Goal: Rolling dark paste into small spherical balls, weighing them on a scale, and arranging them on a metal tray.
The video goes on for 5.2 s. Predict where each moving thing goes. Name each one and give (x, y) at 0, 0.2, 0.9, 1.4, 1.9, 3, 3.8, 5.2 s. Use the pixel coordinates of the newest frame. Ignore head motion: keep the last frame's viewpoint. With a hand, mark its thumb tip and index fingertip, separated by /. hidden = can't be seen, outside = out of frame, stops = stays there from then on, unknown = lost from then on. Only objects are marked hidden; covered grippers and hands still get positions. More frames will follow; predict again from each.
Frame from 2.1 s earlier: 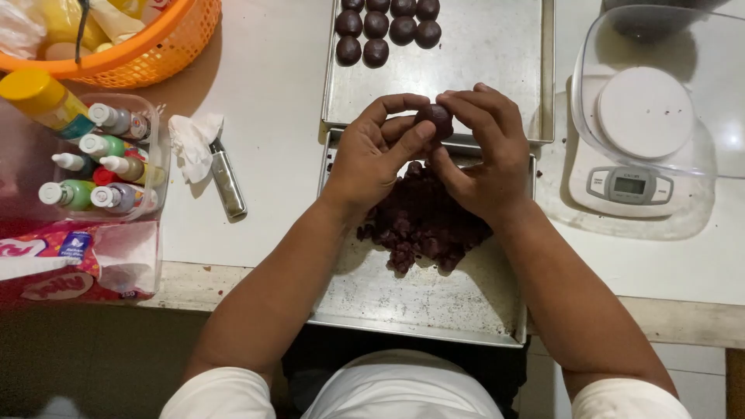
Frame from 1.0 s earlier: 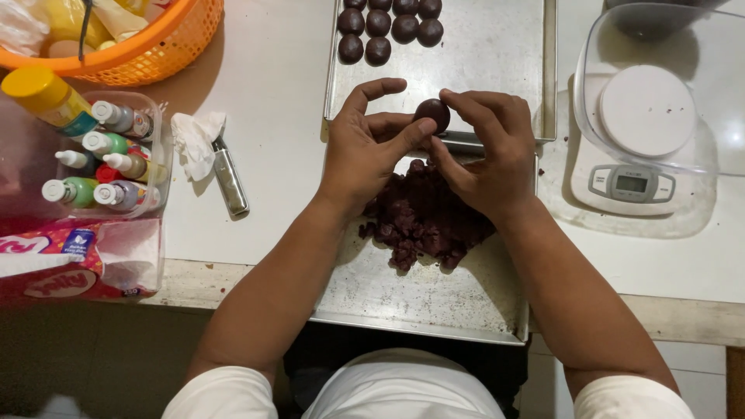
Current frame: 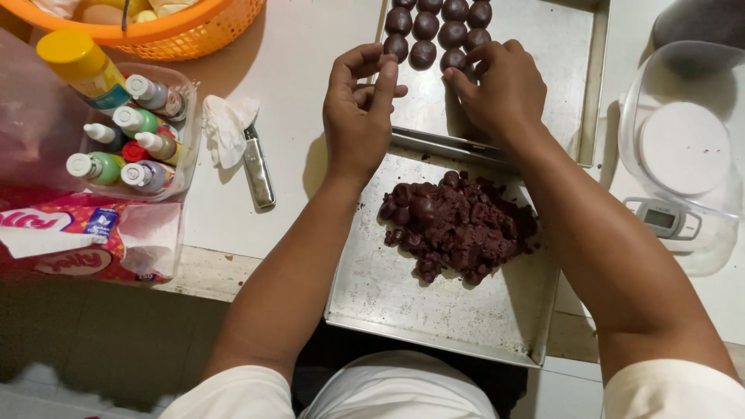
left hand: (391, 67)/(383, 51) (393, 67)/(388, 56) (442, 140)/(472, 109) (451, 143)/(480, 125) (463, 140)/(480, 128) (465, 138)/(478, 131) (467, 140)/(479, 135) (494, 218)/(489, 199)
right hand: (447, 71)/(467, 68) (448, 71)/(461, 59) (482, 140)/(477, 102) (470, 206)/(458, 185) (485, 197)/(474, 174) (515, 219)/(512, 200) (519, 201)/(523, 197) (540, 219)/(544, 204)

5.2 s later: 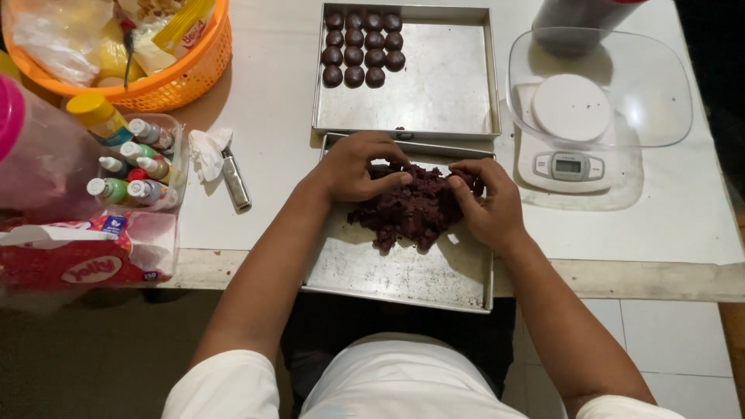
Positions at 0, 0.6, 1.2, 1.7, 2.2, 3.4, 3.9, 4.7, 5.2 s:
small portion of dark paste: (468, 183) (465, 183) (568, 106) (568, 104) (568, 101) (568, 101) (568, 101) (571, 104) (573, 106)
left hand: (413, 179)/(409, 167) (412, 164)/(398, 168) (403, 158)/(399, 167) (404, 156)/(397, 157) (405, 157)/(399, 160) (405, 163)/(400, 162) (407, 161)/(403, 161) (402, 162)/(398, 164) (402, 164)/(397, 165)
right hand: (451, 175)/(452, 163) (447, 182)/(451, 167) (563, 113)/(578, 94) (536, 85)/(554, 65) (416, 187)/(419, 182) (421, 193)/(443, 191) (424, 188)/(439, 186) (555, 92)/(570, 72) (567, 120)/(574, 112)

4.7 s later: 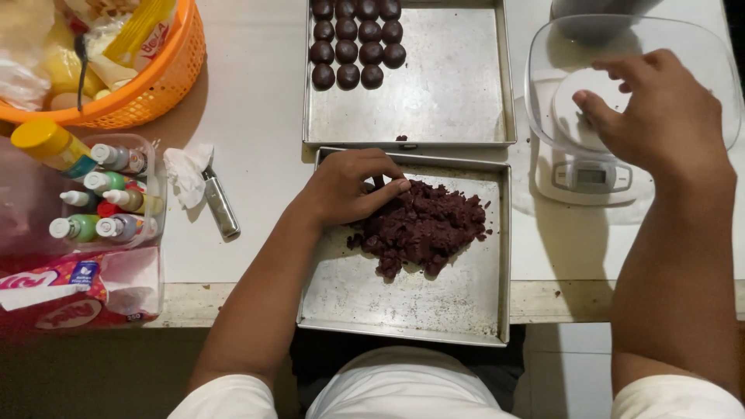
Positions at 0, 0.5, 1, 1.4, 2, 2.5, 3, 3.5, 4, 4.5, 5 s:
small portion of dark paste: (601, 111) (602, 110) (417, 180) (407, 183) (414, 170) (343, 168) (376, 162) hidden hidden hidden hidden
left hand: (406, 185)/(402, 186) (407, 187)/(401, 186) (417, 175)/(426, 137) (409, 167)/(409, 148) (417, 156)/(420, 130) (256, 116)/(332, 77) (365, 124)/(414, 113) (369, 153)/(391, 93) (300, 119)/(399, 93) (252, 114)/(335, 60) (299, 112)/(388, 90)
right hand: (583, 96)/(599, 70) (593, 126)/(600, 115) (428, 178)/(420, 164) (417, 170)/(417, 165) (405, 182)/(411, 117) (357, 193)/(347, 144) (381, 170)/(374, 115) (375, 179)/(366, 123) (365, 197)/(358, 140) (362, 216)/(344, 165) (346, 254)/(317, 206)

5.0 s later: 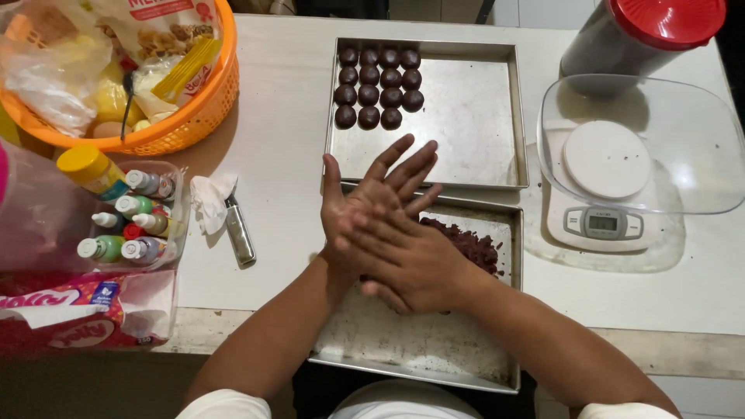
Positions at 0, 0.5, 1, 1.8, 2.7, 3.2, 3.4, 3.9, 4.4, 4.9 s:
left hand: (326, 153)/(410, 136) (316, 156)/(411, 131) (291, 153)/(379, 116) (289, 158)/(377, 119) (320, 150)/(402, 130) (327, 162)/(386, 149) (331, 151)/(387, 137) (267, 167)/(326, 108) (332, 154)/(415, 142) (296, 145)/(367, 116)
right hand: (362, 290)/(337, 241) (390, 232)/(381, 186) (389, 245)/(375, 191) (380, 225)/(372, 178) (362, 279)/(340, 239) (373, 247)/(362, 199) (375, 246)/(363, 196) (365, 271)/(346, 219) (369, 258)/(348, 213) (375, 264)/(351, 231)

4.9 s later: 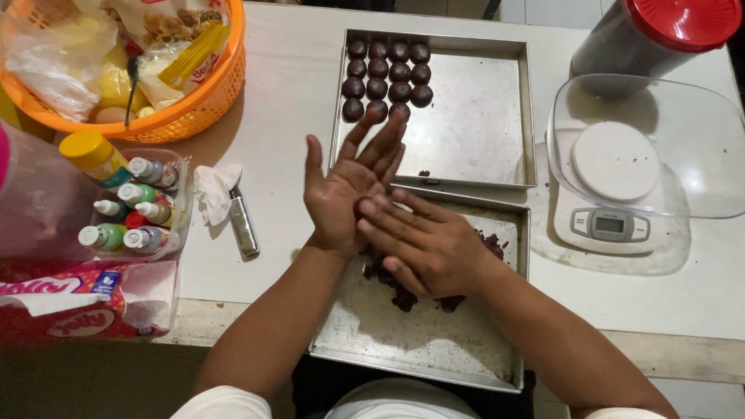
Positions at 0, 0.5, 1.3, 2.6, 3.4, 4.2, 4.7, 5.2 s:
left hand: (307, 137)/(380, 110) (311, 151)/(369, 103) (317, 143)/(392, 113) (298, 144)/(367, 103) (327, 152)/(403, 121) (307, 156)/(403, 120) (287, 155)/(359, 107) (319, 156)/(405, 130)
right hand: (382, 261)/(359, 226) (392, 232)/(379, 193) (381, 284)/(349, 244) (384, 268)/(364, 215) (380, 281)/(355, 249) (387, 251)/(375, 196) (382, 264)/(362, 215) (372, 268)/(355, 229)

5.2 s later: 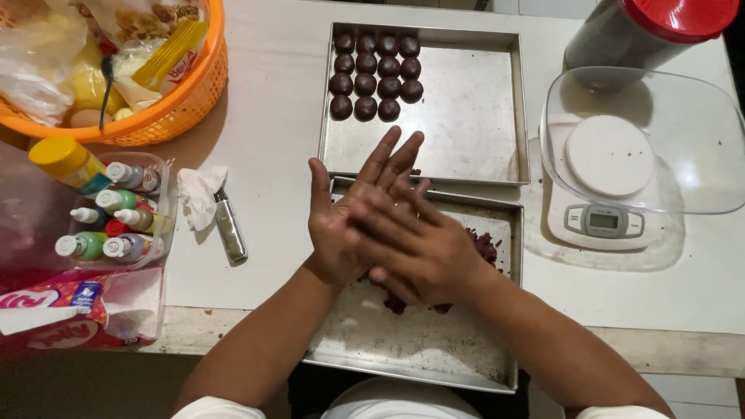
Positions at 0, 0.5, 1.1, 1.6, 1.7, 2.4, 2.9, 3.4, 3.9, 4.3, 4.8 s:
small portion of dark paste: hidden (367, 206) (358, 195) (356, 197) (356, 198) (385, 194) hidden hidden hidden hidden hidden
left hand: (309, 157)/(398, 128) (336, 143)/(379, 148) (315, 137)/(361, 142) (315, 139)/(364, 142) (315, 140)/(363, 142) (369, 131)/(396, 126) (311, 141)/(399, 119) (383, 151)/(426, 141) (381, 149)/(429, 148) (362, 148)/(424, 138) (332, 138)/(400, 124)
right hand: (366, 272)/(348, 233) (416, 244)/(400, 222) outside/(737, 389) (539, 415)/(573, 408) outside/(591, 409) (414, 202)/(421, 155) (380, 252)/(358, 201) (387, 233)/(376, 176) (393, 226)/(381, 172) (397, 222)/(378, 175) (396, 225)/(373, 183)

